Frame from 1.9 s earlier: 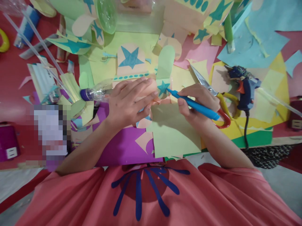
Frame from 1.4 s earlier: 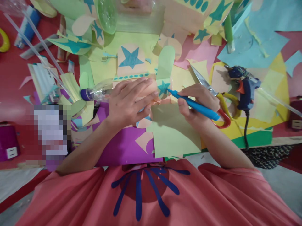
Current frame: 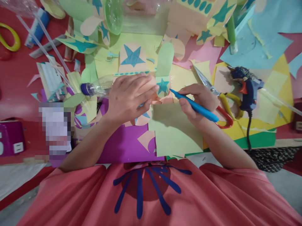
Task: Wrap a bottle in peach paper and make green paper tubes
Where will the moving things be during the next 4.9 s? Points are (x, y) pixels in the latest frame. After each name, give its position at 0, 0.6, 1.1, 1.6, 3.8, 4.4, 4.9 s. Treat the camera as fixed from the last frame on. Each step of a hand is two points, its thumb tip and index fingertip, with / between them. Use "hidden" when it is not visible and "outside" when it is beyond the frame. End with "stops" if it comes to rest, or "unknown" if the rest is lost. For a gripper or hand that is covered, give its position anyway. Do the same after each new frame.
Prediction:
blue marker: (195, 105) (191, 105) (191, 106) (192, 106) hidden (228, 90) (181, 111)
bottle airplane wrapped in peach paper with blue stars: (134, 86) (133, 86) (133, 86) (133, 86) hidden outside outside
left hand: (150, 101)/(157, 89) (149, 103)/(157, 89) (152, 100)/(152, 88) (151, 102)/(155, 89) (119, 97)/(129, 93) (52, 107)/(53, 98) (108, 115)/(101, 105)
right hand: (179, 99)/(177, 97) (175, 99)/(173, 101) stops

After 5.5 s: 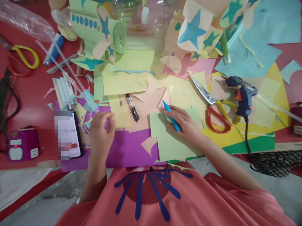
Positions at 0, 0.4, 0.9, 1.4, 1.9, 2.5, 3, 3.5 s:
blue marker: (172, 116) (169, 114) (168, 109) (176, 113) (171, 120) (160, 131) (91, 85) (91, 85)
clear marker cap: hidden hidden hidden (129, 101) (147, 118) (151, 131) (99, 108) (99, 108)
light green paper sheet: (176, 134) (176, 134) (176, 134) (176, 134) (176, 134) (176, 134) (176, 135) (187, 119)
pale yellow paper strip: (118, 111) (118, 111) (118, 111) (118, 111) (118, 111) (118, 111) (118, 111) (104, 106)
left hand: (112, 118)/(115, 114) (126, 124)/(126, 114) (93, 81)/(99, 79) (129, 100)/(128, 97) (158, 120)/(155, 117) (162, 136)/(162, 119) (108, 118)/(92, 100) (118, 129)/(115, 112)
right hand: (169, 124)/(163, 114) (169, 125)/(162, 112) (171, 119)/(164, 114) (174, 116)/(167, 112) (168, 122)/(161, 120) (166, 125)/(166, 124) (174, 132)/(169, 124) (173, 123)/(166, 115)

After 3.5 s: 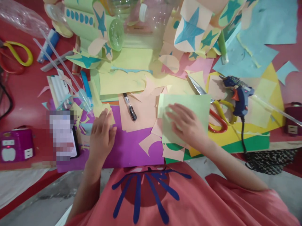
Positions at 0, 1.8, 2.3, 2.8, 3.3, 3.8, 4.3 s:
black pen: (130, 107) (130, 107) (130, 107) (130, 105) (131, 104) (132, 103) (101, 85)
light green paper sheet: (184, 119) (158, 133) stops
large peach paper sheet: hidden (77, 152) (122, 135) (161, 120) (179, 104) (189, 106) (175, 107)
pale yellow paper strip: (100, 105) hidden hidden hidden hidden hidden (104, 114)
right hand: (171, 123)/(164, 115) (125, 111)/(118, 100) (127, 111)/(114, 103) (181, 79)/(175, 80) (170, 128)/(169, 109) (181, 132)/(182, 114) (170, 138)/(168, 116)

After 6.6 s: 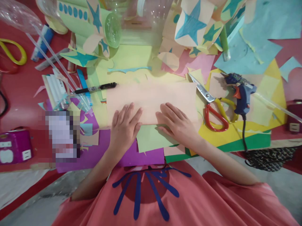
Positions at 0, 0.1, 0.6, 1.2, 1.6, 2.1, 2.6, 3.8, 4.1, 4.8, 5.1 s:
left hand: (139, 123)/(142, 109) (139, 123)/(143, 109) (139, 122)/(143, 109) (140, 122)/(142, 107) (140, 122)/(142, 107) (141, 122)/(142, 107) (141, 122)/(142, 107) (152, 141)/(153, 125) (128, 143)/(126, 126) (122, 141)/(121, 126) (122, 141)/(120, 127)
right hand: (159, 127)/(156, 115) (159, 127)/(156, 114) (159, 126)/(156, 114) (159, 125)/(157, 114) (159, 125)/(157, 114) (159, 125)/(155, 116) (154, 133)/(148, 126) (205, 135)/(188, 124) (207, 135)/(189, 124) (196, 134)/(194, 124) (199, 127)/(199, 118)

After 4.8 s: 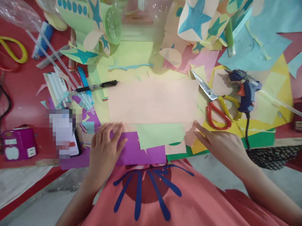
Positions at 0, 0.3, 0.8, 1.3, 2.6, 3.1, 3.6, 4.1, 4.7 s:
large peach paper sheet: (153, 101) (153, 101) (158, 102) (179, 104) (179, 100) (188, 55) (159, 53) (139, 58) (135, 52)
left hand: (124, 139)/(122, 124) (124, 139)/(122, 125) (123, 134)/(124, 127) (157, 120)/(154, 107) (161, 122)/(146, 89) (140, 101)/(145, 89) (133, 96)/(132, 94) (129, 94)/(130, 93) (126, 94)/(125, 93)
right hand: (197, 132)/(196, 122) (201, 125)/(201, 115) (198, 119)/(201, 122) (187, 150)/(184, 154) (186, 108)/(183, 109) (203, 65)/(195, 68) (193, 44)/(188, 46) (227, 100)/(223, 92) (212, 112)/(214, 95)

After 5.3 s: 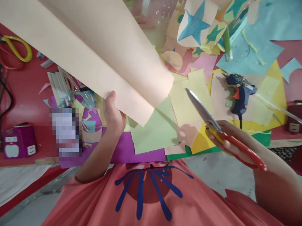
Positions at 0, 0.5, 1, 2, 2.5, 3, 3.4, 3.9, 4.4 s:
large peach paper sheet: (99, 50) (100, 50) (103, 54) (104, 53) (104, 53) (119, 63) (117, 60) (125, 69) (128, 76)
scissors with red and yellow handles: (216, 127) (199, 135) (186, 132) (184, 132) (182, 132) (182, 132) (179, 130) (177, 132) (185, 134)
left hand: (113, 91)/(114, 89) (112, 91)/(113, 87) (113, 90)/(116, 88) (116, 90)/(119, 92) (116, 90)/(119, 93) (125, 96)/(127, 93) (127, 95)/(126, 94) (122, 96)/(123, 96) (131, 98)/(129, 99)
right hand: (217, 142)/(206, 130) (201, 148)/(191, 138) (195, 143)/(181, 140) (185, 144)/(176, 136) (189, 146)/(178, 138) (197, 146)/(179, 139) (189, 145)/(174, 134) (186, 148)/(172, 134) (205, 154)/(180, 140)

